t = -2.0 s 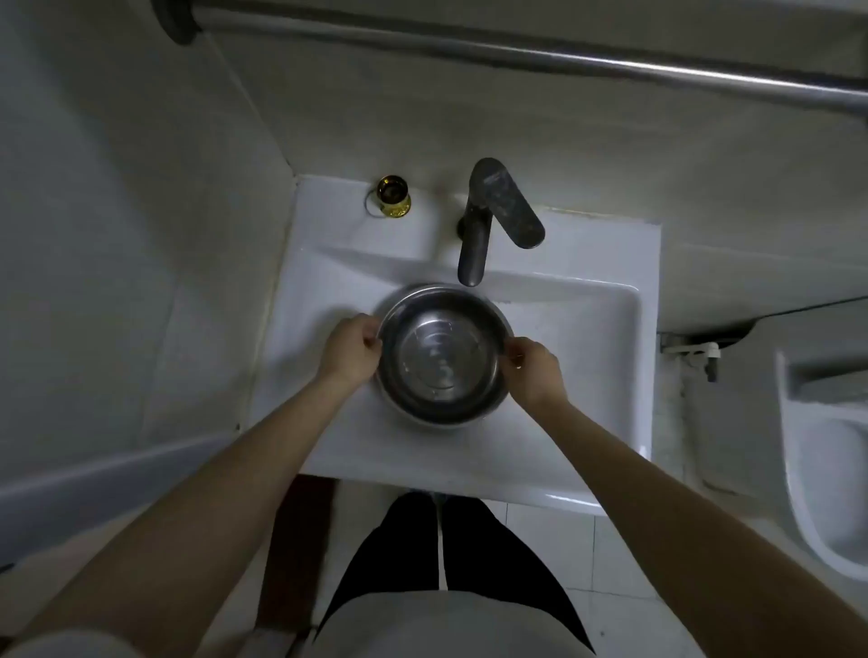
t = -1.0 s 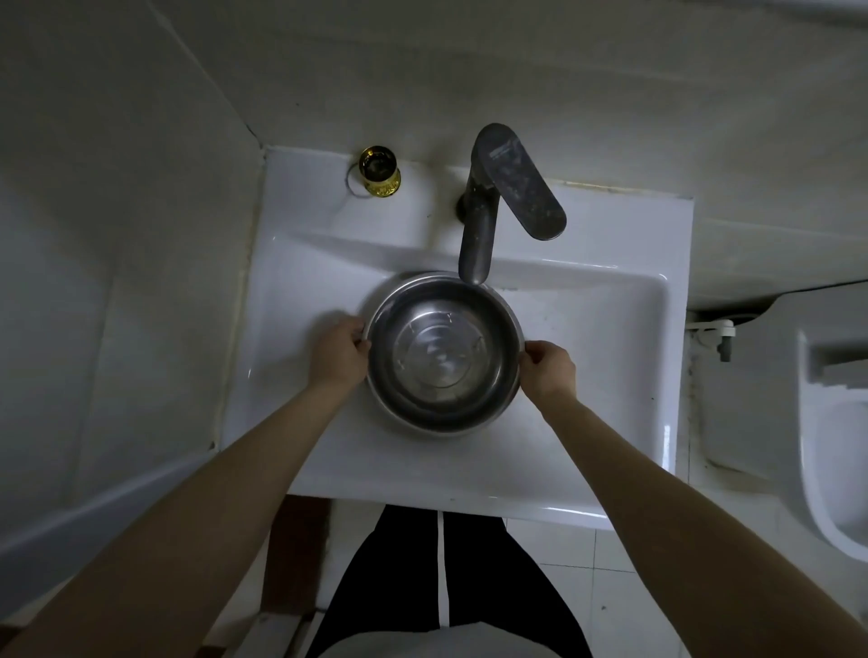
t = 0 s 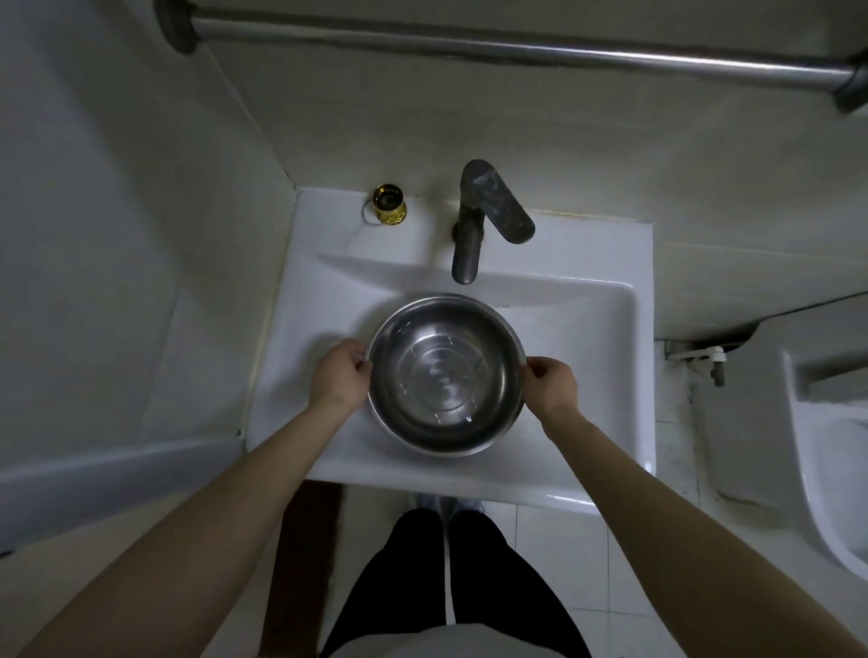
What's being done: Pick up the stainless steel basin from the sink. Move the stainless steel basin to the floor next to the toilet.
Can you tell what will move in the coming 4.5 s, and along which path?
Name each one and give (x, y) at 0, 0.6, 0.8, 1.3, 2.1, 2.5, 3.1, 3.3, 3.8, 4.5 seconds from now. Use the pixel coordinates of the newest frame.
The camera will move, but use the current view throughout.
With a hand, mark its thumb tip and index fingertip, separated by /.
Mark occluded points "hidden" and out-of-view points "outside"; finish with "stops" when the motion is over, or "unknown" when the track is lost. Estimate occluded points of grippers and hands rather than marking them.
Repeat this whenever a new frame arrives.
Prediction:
stainless steel basin: (445, 374) (454, 405) (457, 411) (474, 404) (547, 372) (624, 357) outside outside outside outside
left hand: (363, 363)/(366, 357) (361, 391)/(362, 384) (361, 398)/(363, 393) (364, 386)/(367, 375) (391, 328)/(396, 323) (453, 301)/(458, 301) (719, 361)/(731, 353) (819, 384)/(819, 369) outside outside
right hand: (523, 366)/(509, 374) (540, 381)/(529, 400) (547, 383)/(533, 404) (584, 379)/(570, 409) (714, 360)/(685, 382) (838, 350)/(781, 354) outside outside outside outside

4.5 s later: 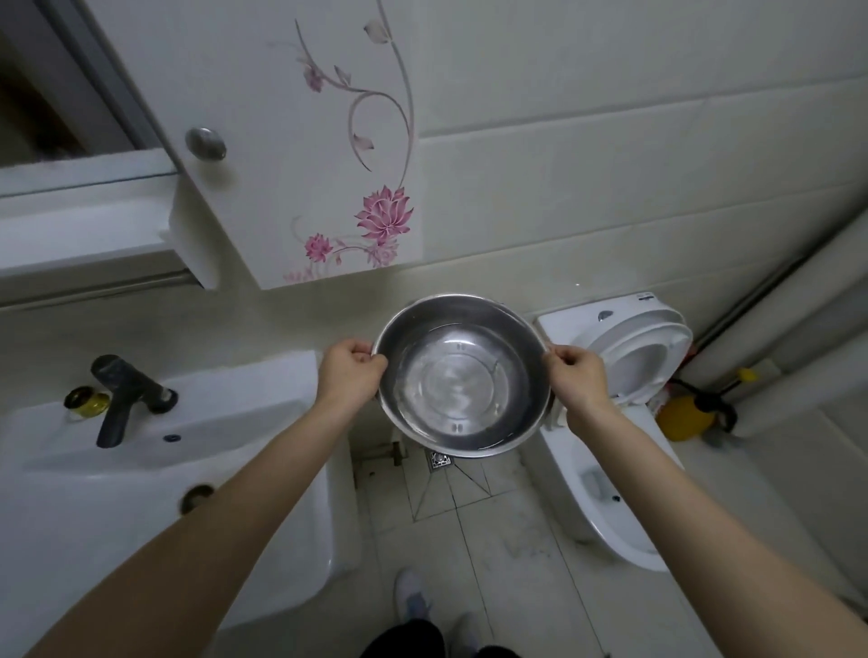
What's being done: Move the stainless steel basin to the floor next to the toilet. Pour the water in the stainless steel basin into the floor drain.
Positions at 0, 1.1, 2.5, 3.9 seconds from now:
stainless steel basin: (464, 376) (459, 397) (457, 447) (473, 463)
left hand: (377, 362)/(376, 355) (393, 393)/(402, 380) (418, 454)/(424, 447) (434, 465)/(435, 461)
right hand: (550, 354)/(535, 364) (522, 383)/(517, 391) (495, 434)/(491, 435) (506, 446)/(502, 448)

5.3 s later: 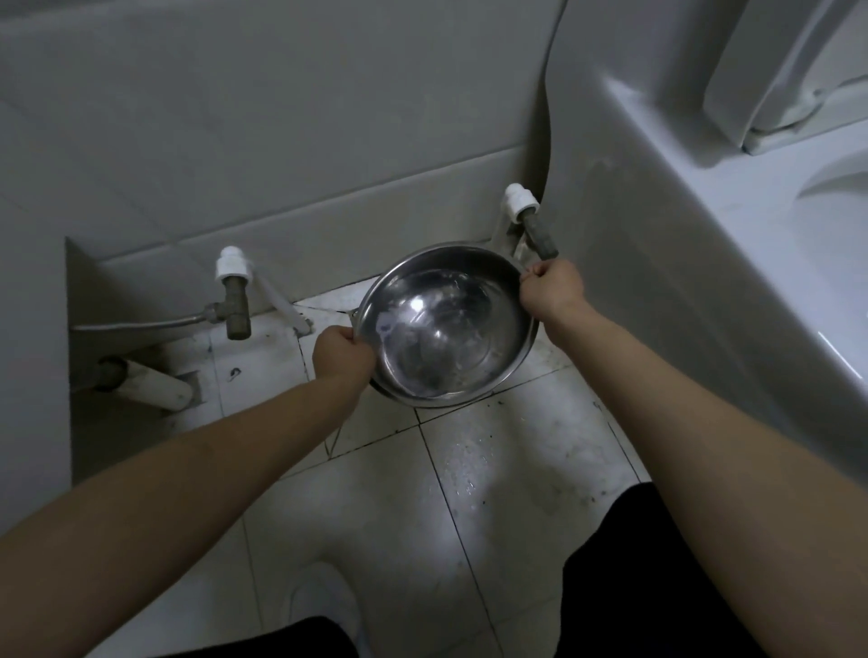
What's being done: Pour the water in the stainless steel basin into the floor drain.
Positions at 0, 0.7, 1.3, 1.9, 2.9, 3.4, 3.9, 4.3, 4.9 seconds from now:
left hand: (363, 343)/(369, 342) (369, 344)/(370, 351) (366, 349)/(359, 351) (370, 354)/(367, 359) (371, 353)/(372, 362) stops

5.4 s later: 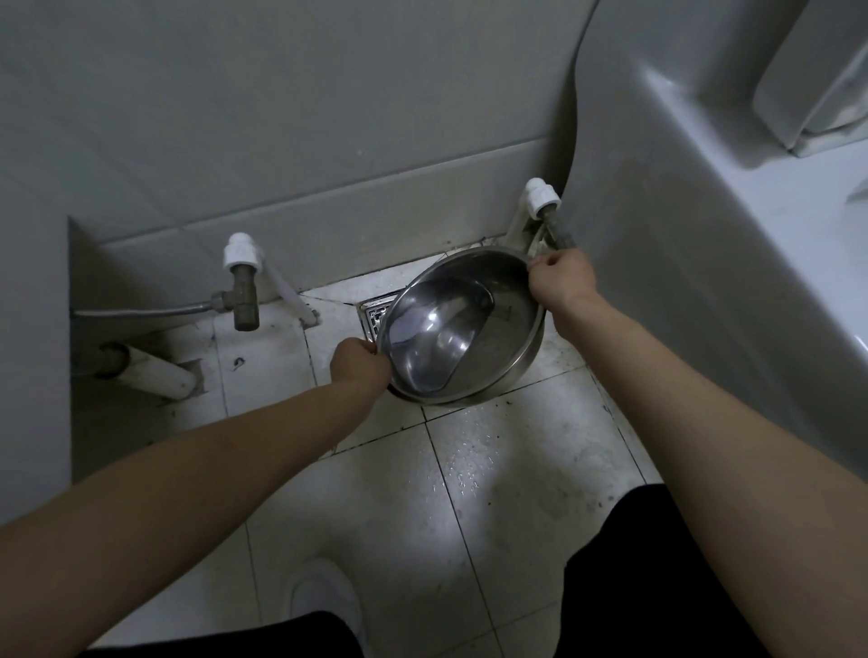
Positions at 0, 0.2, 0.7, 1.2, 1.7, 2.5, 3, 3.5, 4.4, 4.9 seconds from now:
right hand: (539, 256)/(532, 265) (538, 256)/(533, 265) (536, 254)/(530, 265) (537, 254)/(527, 267) (536, 253)/(530, 263) (529, 250)/(524, 261) stops

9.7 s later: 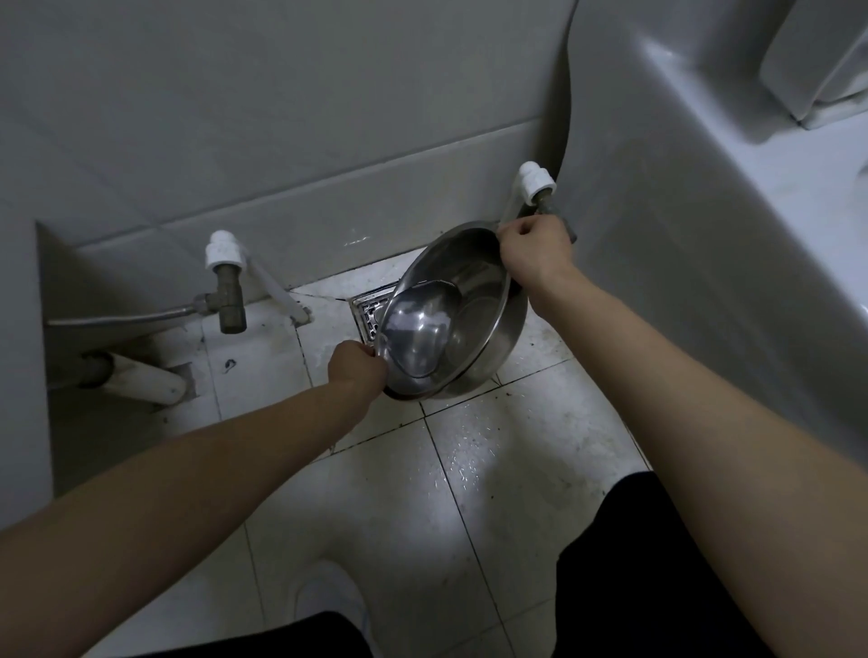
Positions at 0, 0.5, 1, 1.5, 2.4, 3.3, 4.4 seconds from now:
right hand: (508, 224)/(502, 244) (506, 224)/(497, 243) (506, 223)/(496, 243) (500, 224)/(494, 245) (495, 224)/(487, 245) (493, 230)/(485, 248) (483, 236)/(484, 248)

